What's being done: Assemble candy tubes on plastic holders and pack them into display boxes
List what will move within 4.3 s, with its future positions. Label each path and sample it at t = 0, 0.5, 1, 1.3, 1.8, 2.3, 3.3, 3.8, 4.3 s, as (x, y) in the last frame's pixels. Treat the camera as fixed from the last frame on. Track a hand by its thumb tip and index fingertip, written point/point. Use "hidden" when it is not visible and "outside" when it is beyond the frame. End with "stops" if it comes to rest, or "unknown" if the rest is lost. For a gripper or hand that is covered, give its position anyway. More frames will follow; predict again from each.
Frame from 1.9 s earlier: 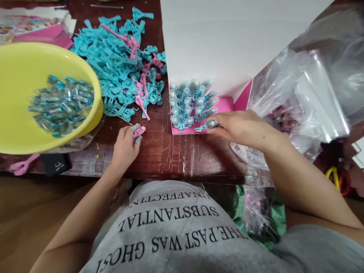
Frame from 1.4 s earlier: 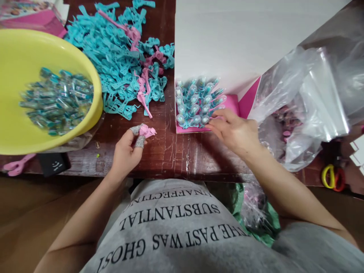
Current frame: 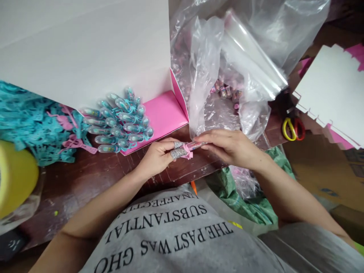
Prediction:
pink plastic holder: (187, 151) (183, 151) (193, 150) (192, 154) (193, 148) (187, 144) (179, 155) (167, 149) (152, 87)
clear candy tube with pink cap: (195, 145) (192, 150) (202, 151) (200, 154) (204, 148) (192, 134) (183, 141) (184, 141) (166, 75)
clear candy tube with pink cap: hidden hidden hidden hidden hidden hidden (192, 158) (184, 148) (173, 83)
left hand: (185, 150)/(190, 152) (174, 150)/(183, 152) (183, 149)/(191, 155) (181, 152)/(188, 159) (187, 149)/(192, 150) (195, 151)/(190, 148) (182, 160)/(182, 154) (164, 154)/(163, 153) (136, 118)/(146, 105)
right hand: (203, 150)/(191, 144) (197, 154)/(191, 146) (209, 155)/(202, 146) (209, 156)/(199, 149) (219, 126)/(209, 139) (217, 88)/(212, 87) (193, 163)/(185, 156) (184, 156)/(175, 137) (160, 84)/(157, 80)

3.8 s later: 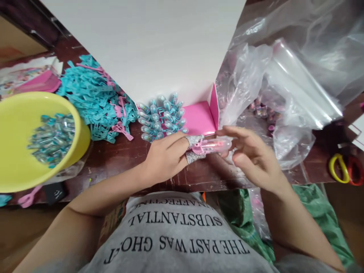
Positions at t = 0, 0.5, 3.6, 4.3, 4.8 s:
pink plastic holder: (198, 148) (198, 93) (185, 101) (184, 95) (192, 101)
clear candy tube with pink cap: (217, 144) (214, 85) hidden hidden (214, 92)
clear candy tube with pink cap: (216, 150) (219, 92) hidden hidden (214, 109)
left hand: (196, 150)/(193, 150) (177, 116)/(187, 107) unknown
right hand: (219, 155)/(212, 137) (207, 91)/(204, 88) (192, 104)/(190, 91) (186, 89)/(189, 89) (206, 109)/(202, 71)

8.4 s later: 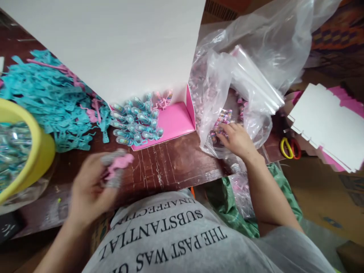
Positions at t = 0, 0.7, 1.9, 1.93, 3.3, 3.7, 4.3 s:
pink plastic holder: (118, 165) (175, 159) (179, 155) (179, 155) (164, 153) (172, 109) (170, 104)
clear candy tube with pink cap: hidden (185, 155) (184, 145) (184, 145) (176, 146) (185, 102) (175, 97)
clear candy tube with pink cap: hidden hidden (190, 158) (190, 158) (181, 154) (189, 106) hidden
left hand: (133, 174)/(138, 159) (176, 160)/(181, 165) (184, 161)/(183, 159) (184, 162)/(183, 159) (168, 157)/(164, 150) unknown
right hand: (218, 134)/(216, 126) (186, 159)/(180, 154) (192, 163)/(187, 155) (191, 163)/(186, 155) (174, 163)/(168, 146) (181, 110)/(177, 107) (171, 103)/(173, 101)

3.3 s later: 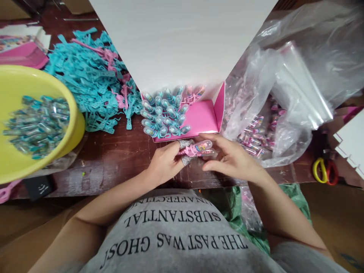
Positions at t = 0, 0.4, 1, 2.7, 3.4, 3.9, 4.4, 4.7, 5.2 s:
pink plastic holder: (189, 151) (204, 106) (199, 100) stops
pink plastic holder: hidden hidden hidden (169, 150) (189, 156) (186, 155) (183, 152) (181, 150) (182, 155)
clear candy tube with pink cap: (203, 146) (221, 101) (207, 93) hidden hidden hidden hidden hidden hidden
clear candy tube with pink cap: (207, 155) (225, 106) hidden hidden hidden hidden hidden hidden hidden
clear candy tube with pink cap: hidden hidden hidden hidden (202, 154) (194, 154) (191, 144) (188, 142) (187, 145)
right hand: (200, 164)/(195, 144) (215, 109)/(209, 105) (202, 99)/(203, 97) (250, 134)/(251, 131) (202, 159)/(197, 152) (202, 152)/(200, 150) (239, 139)/(237, 132) (236, 145)/(229, 142) (202, 164)/(199, 154)

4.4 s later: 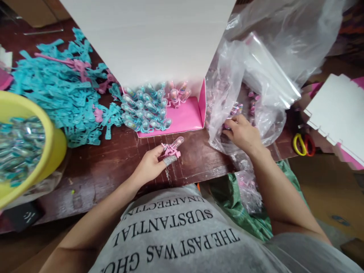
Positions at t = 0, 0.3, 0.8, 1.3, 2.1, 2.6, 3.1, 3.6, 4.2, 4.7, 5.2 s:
pink plastic holder: (171, 151) (169, 150) (169, 154) (168, 159) (193, 110) (172, 106) (173, 105) (178, 107) stops
pink plastic holder: (98, 114) (98, 114) (98, 114) (98, 114) (98, 112) (98, 111) (108, 109) (108, 108) (138, 132) (176, 163) (180, 167)
clear candy tube with pink cap: (178, 142) (174, 141) (173, 144) (179, 156) (209, 105) hidden hidden hidden hidden hidden hidden
clear candy tube with pink cap: hidden hidden (183, 154) (180, 160) (214, 111) hidden hidden hidden hidden hidden hidden
left hand: (178, 156)/(175, 153) (176, 154)/(174, 152) (175, 157)/(175, 157) (167, 159)/(169, 158) (108, 129)/(104, 118) (91, 111)/(88, 107) (114, 121)/(111, 117) (111, 112)/(108, 103) unknown
right hand: (223, 129)/(221, 123) (222, 135)/(215, 134) (189, 159)/(184, 150) (180, 154)/(181, 163) (197, 116)/(198, 111) (180, 108)/(183, 106) (176, 109)/(178, 107) (233, 104)/(237, 94) (228, 127)/(226, 121) (184, 167)/(178, 160) (182, 171)/(182, 167)

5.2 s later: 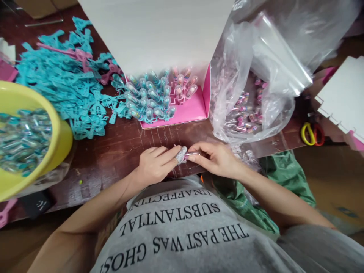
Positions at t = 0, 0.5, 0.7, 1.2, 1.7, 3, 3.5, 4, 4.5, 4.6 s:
pink plastic holder: (184, 156) (180, 142) (180, 140) (180, 144) (180, 147) (172, 101) (178, 97) (176, 98) (176, 102) (176, 101)
pink plastic holder: (110, 74) (110, 74) (110, 74) (110, 74) (110, 74) (106, 67) (16, 48) (134, 140) (144, 143) (146, 143)
clear candy tube with pink cap: (192, 155) (185, 133) (184, 131) (194, 139) (186, 135) hidden hidden hidden hidden hidden
clear candy tube with pink cap: hidden hidden (217, 132) (194, 147) (194, 147) hidden hidden hidden hidden hidden
left hand: (176, 158)/(183, 156) (185, 149)/(182, 144) (188, 146)/(184, 145) (183, 148)/(182, 145) (185, 151)/(183, 153) (104, 76)/(100, 70) (54, 50)/(45, 53) (111, 144)/(95, 131) (133, 148)/(144, 142) (134, 148)/(143, 144)
right hand: (186, 159)/(186, 156) (235, 127)/(234, 125) (218, 134)/(217, 126) (195, 137)/(197, 151) (202, 141)/(193, 133) (186, 101)/(183, 97) (188, 99)/(186, 97) (185, 99)/(184, 94) (183, 103)/(183, 101) (188, 102)/(186, 96)

